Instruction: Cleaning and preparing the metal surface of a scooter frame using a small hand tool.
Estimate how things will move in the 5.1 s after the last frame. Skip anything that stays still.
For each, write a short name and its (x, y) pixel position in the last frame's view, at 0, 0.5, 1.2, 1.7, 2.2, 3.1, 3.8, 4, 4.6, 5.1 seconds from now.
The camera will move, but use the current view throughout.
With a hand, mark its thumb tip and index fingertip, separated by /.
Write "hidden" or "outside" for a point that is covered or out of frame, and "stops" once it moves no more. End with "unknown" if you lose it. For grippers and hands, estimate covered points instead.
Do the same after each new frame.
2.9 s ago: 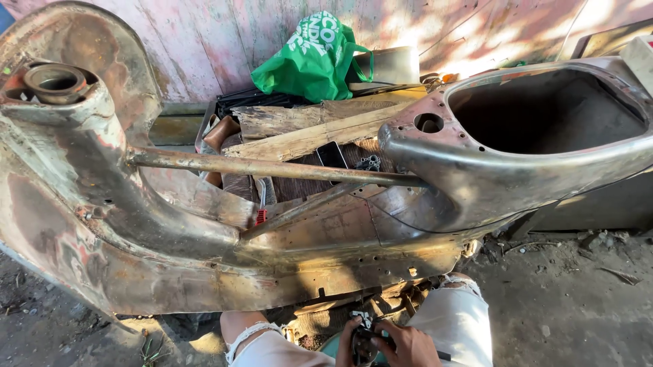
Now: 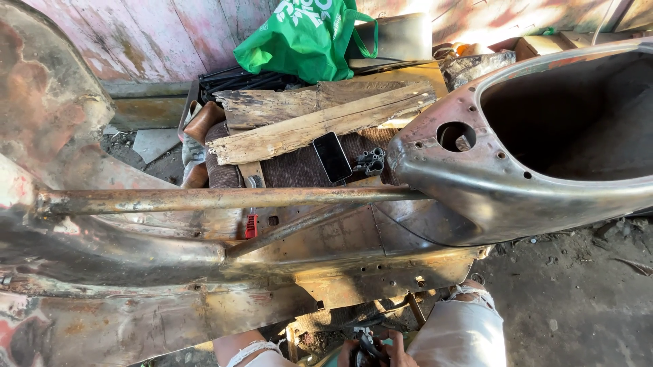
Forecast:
small round metal scooter part: hidden hidden (367, 347) hidden hidden (379, 343) (365, 317) (364, 329) (367, 348) (365, 342)
right hand: (380, 356)/(385, 335) (357, 353)/(381, 322) (385, 363)/(387, 346) (375, 361)/(384, 337) (378, 334)/(388, 306) outside/(381, 340) (380, 341)/(384, 331) (380, 352)/(381, 346) (388, 355)/(388, 349) (387, 351)/(388, 346)

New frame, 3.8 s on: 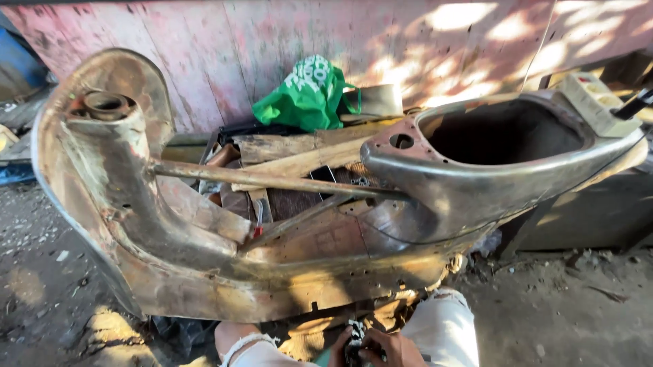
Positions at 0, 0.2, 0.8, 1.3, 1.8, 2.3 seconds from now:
small round metal scooter part: (355, 344) (354, 358) (356, 366) (354, 363) (352, 366) outside
left hand: (346, 334)/(359, 333) (346, 343)/(358, 342) (348, 347)/(365, 349) (346, 343)/(360, 340) (345, 349)/(357, 341) (342, 347)/(354, 346)
right hand: (367, 356)/(370, 346) (367, 364)/(367, 358) outside/(375, 364) (373, 363)/(374, 358) outside/(372, 363) outside

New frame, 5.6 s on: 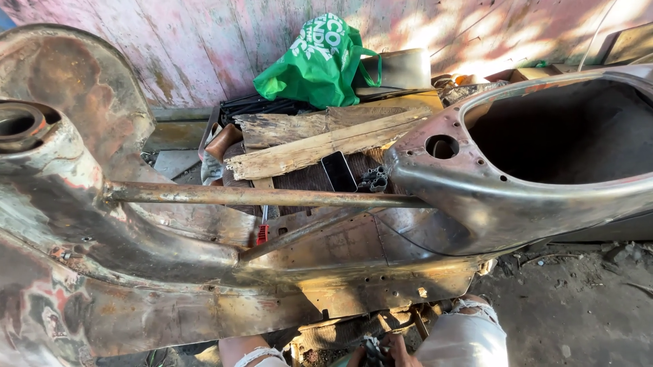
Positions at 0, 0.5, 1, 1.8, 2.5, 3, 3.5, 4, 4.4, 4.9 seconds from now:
small round metal scooter part: hidden hidden outside outside outside outside (364, 363) stops

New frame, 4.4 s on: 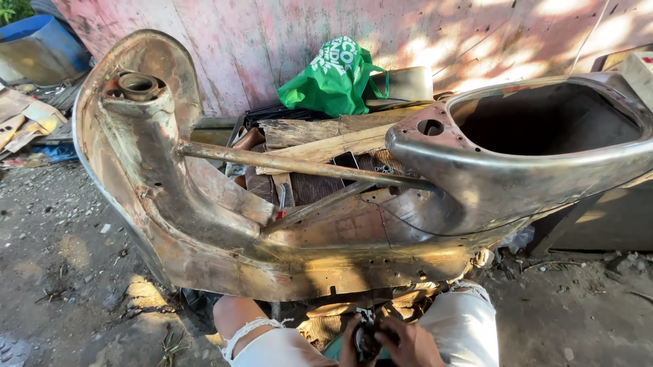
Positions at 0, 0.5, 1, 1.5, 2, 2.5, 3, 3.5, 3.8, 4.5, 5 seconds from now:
small round metal scooter part: (365, 336) (365, 335) (363, 328) (365, 331) (361, 332) (360, 327) (359, 327) (361, 327) (361, 325) (358, 321) (358, 320)
left hand: (357, 316)/(373, 315) (355, 313)/(370, 313) (355, 311)/(370, 311) (357, 314)/(372, 313) (351, 313)/(365, 312) (351, 306)/(364, 303) (353, 307)/(366, 303) (357, 311)/(367, 306) (359, 301)/(362, 310) (350, 301)/(363, 294) (352, 301)/(364, 295)
right hand: (383, 340)/(383, 329) (378, 346)/(383, 342) (378, 340)/(380, 336) (381, 336)/(380, 330) (377, 334)/(379, 328) (378, 328)/(380, 325) (376, 336)/(379, 330) (378, 340)/(378, 335) (380, 342)/(380, 335) (381, 332)/(377, 322) (381, 336)/(379, 332)

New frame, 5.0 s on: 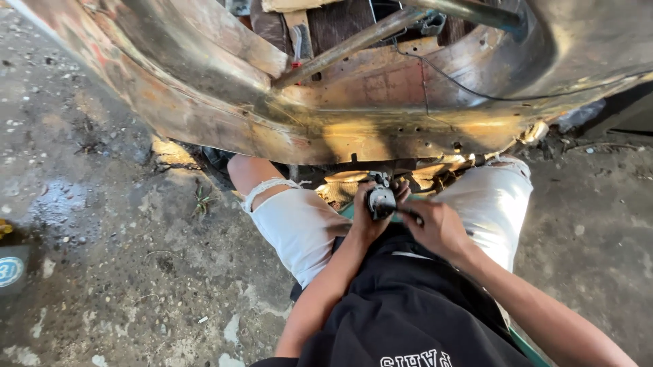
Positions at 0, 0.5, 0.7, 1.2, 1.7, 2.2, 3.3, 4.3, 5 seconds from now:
small dark hand tool: (411, 215) (416, 198) (412, 189) (403, 200) (397, 197) (409, 201) (401, 194) stops
left hand: (376, 180)/(389, 174) (365, 182)/(381, 174) (364, 180)/(384, 169) (362, 180)/(379, 170) (368, 174)/(372, 179) (369, 184)/(384, 171) (369, 183)/(381, 177) stops
right hand: (403, 215)/(401, 210) (412, 199)/(409, 192) (409, 192)/(408, 173) (396, 199)/(391, 194) (393, 195)/(387, 189) (404, 205)/(398, 199) (396, 194)/(390, 189) (399, 194)/(393, 189) (402, 203)/(398, 199)

